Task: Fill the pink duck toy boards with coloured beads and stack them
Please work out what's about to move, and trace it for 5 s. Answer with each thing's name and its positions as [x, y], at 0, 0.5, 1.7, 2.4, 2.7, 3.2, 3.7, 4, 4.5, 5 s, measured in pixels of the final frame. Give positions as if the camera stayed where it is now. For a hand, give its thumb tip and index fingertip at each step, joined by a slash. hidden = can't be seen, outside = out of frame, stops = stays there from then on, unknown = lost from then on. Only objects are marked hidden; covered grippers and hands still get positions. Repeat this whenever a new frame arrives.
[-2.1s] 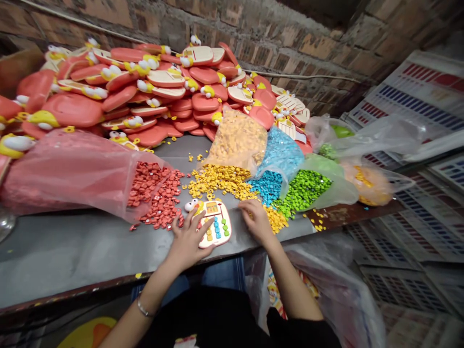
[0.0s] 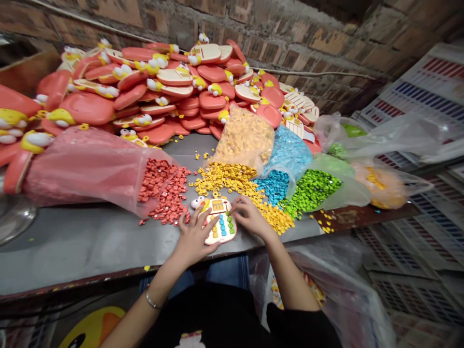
left hand: [217, 239]/[219, 218] [217, 239]/[218, 218] [216, 239]/[218, 220] [216, 239]/[218, 220] [217, 239]/[218, 219] [219, 241]/[219, 220] [221, 243]/[219, 220] [223, 243]/[219, 219] [222, 243]/[218, 220] [218, 248]/[221, 225]
right hand: [234, 210]/[230, 212] [247, 189]/[243, 191] [258, 219]/[253, 220] [244, 223]/[239, 226] [234, 209]/[231, 211] [224, 202]/[222, 207] [223, 207]/[223, 198] [221, 208]/[226, 199] [224, 206]/[224, 193] [227, 205]/[232, 205]

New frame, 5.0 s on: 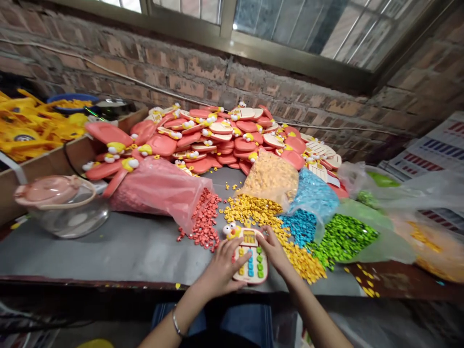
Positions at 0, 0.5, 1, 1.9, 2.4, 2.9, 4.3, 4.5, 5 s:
pink duck toy board with cream face: hidden hidden hidden [244, 151] [259, 224] [247, 250] [245, 256] [245, 255] [245, 251]
left hand: [245, 281]/[251, 255] [246, 279]/[253, 262] [246, 272]/[251, 261] [246, 262]/[244, 255] [237, 259]/[241, 243] [245, 271]/[242, 252] [245, 275]/[242, 254] [245, 274]/[243, 252] [243, 271]/[242, 253]

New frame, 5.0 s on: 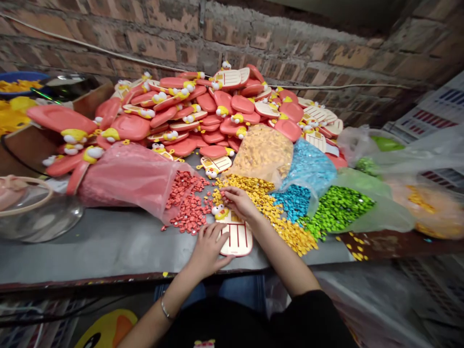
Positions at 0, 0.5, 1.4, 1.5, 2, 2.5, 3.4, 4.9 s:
small red bead: [223, 192] [245, 214] [245, 216] [245, 215] [239, 226] [222, 244] stops
left hand: [233, 253]/[232, 236] [232, 253]/[232, 237] [233, 252]/[230, 232] [233, 252]/[230, 230] [233, 253]/[228, 223] [234, 252]/[225, 222] [233, 251]/[226, 220] [234, 258]/[230, 224]
right hand: [220, 193]/[219, 191] [247, 213]/[245, 214] [246, 215]/[243, 216] [246, 217]/[243, 219] [243, 226]/[238, 228] [225, 237]/[223, 242] [246, 216]/[244, 222] [226, 224]/[225, 224]

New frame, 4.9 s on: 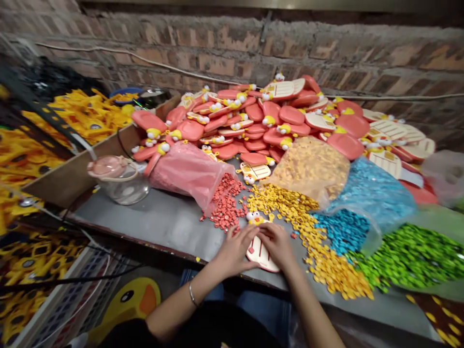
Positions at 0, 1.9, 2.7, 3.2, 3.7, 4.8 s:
plastic bag of red beads: [188, 173] [187, 166] [182, 158] [184, 165] stops
left hand: [261, 268]/[264, 232] [174, 156]/[176, 158] [177, 145]/[180, 147] [166, 161]/[155, 160] [169, 181]/[152, 176] [254, 265]/[253, 249]
right hand: [257, 231]/[256, 231] [258, 232]/[256, 231] [258, 231]/[255, 230] [257, 233]/[255, 231] [257, 233]/[255, 231] [295, 233]/[290, 233]

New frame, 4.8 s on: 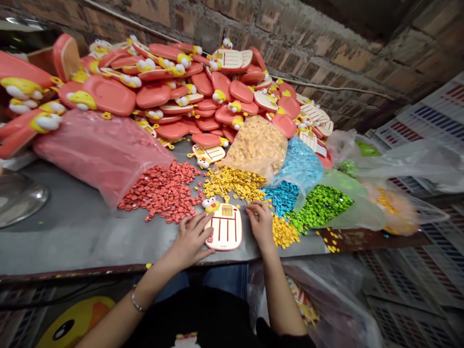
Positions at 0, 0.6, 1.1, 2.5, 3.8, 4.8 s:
left hand: [214, 248]/[213, 234] [213, 248]/[213, 233] [214, 247]/[215, 225] [214, 248]/[214, 230] [213, 254]/[215, 228] [223, 256]/[223, 229]
right hand: [249, 208]/[245, 210] [236, 213]/[234, 218] [212, 226]/[207, 234] [237, 215]/[233, 215] [240, 189]/[235, 188] [241, 192]/[238, 195]

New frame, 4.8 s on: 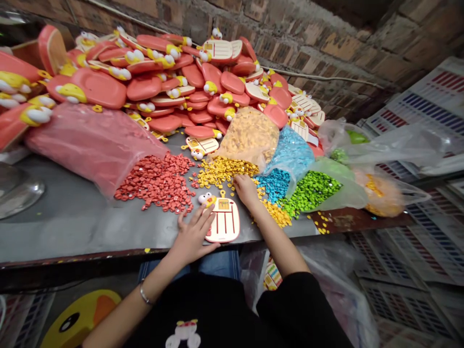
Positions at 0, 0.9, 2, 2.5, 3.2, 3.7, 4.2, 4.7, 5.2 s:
small yellow bead: hidden [232, 202] [217, 233] stops
small yellow bead: hidden hidden hidden hidden [232, 192] [233, 193] [231, 203] [217, 219] [217, 222]
left hand: [218, 239]/[218, 214] [218, 240]/[219, 215] [215, 239]/[218, 223] [216, 240]/[218, 227] [215, 239]/[218, 222] [215, 240]/[217, 224] [215, 240]/[218, 223] [215, 239]/[218, 215] [215, 239]/[218, 216]
right hand: [235, 181]/[232, 184] [233, 203]/[230, 206] [233, 187]/[228, 189] [231, 203]/[229, 207] [233, 195]/[231, 194] [235, 192]/[234, 192] [231, 206]/[227, 207] [219, 218]/[214, 221] [229, 172]/[227, 159]

